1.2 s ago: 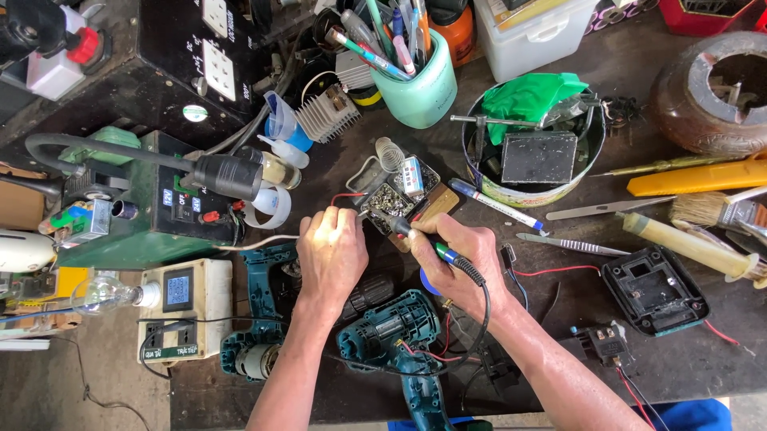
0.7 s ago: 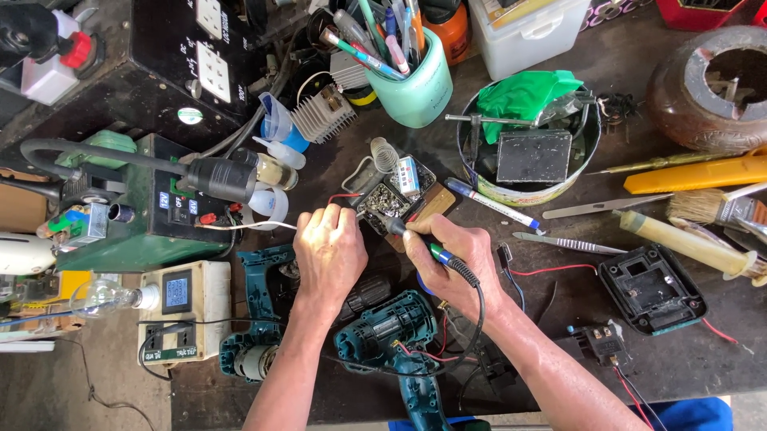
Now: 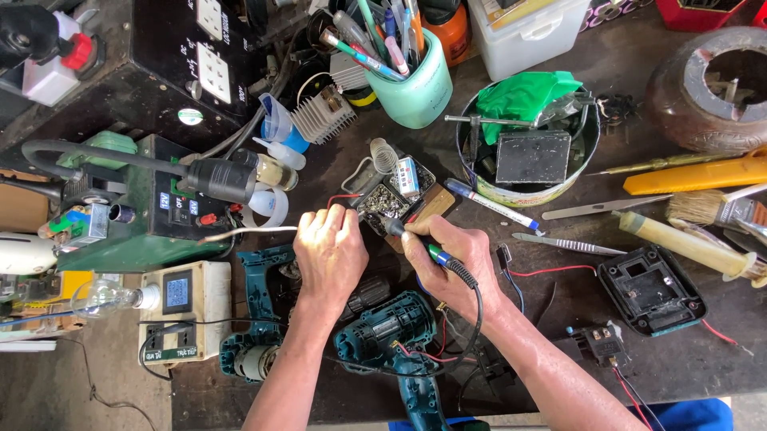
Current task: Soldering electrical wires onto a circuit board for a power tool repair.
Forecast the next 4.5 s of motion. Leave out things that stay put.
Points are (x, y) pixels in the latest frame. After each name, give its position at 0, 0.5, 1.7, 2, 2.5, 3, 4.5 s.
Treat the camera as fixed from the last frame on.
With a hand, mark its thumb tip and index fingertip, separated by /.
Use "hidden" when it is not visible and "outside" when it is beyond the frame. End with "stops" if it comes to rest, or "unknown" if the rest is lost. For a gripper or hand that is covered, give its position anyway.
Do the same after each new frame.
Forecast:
soldering iron with blue-green handle: (430, 249) (430, 248) (432, 250) (437, 249) (436, 252) (440, 252) (447, 255)
white electrical wire: (285, 229) (287, 235) (283, 241) (277, 248) (273, 254) (330, 226) (326, 219)
left hand: (347, 220)/(353, 224) (348, 220)/(355, 224) (346, 222)/(351, 223) (345, 227)/(348, 222) (342, 224)/(346, 220) (340, 223)/(342, 218) (335, 216)/(333, 208)
right hand: (407, 238)/(408, 240) (407, 238)/(407, 235) (408, 237)/(407, 233) (413, 237)/(410, 234) (411, 238)/(410, 238) (418, 240)/(412, 237) (425, 234)/(419, 233)

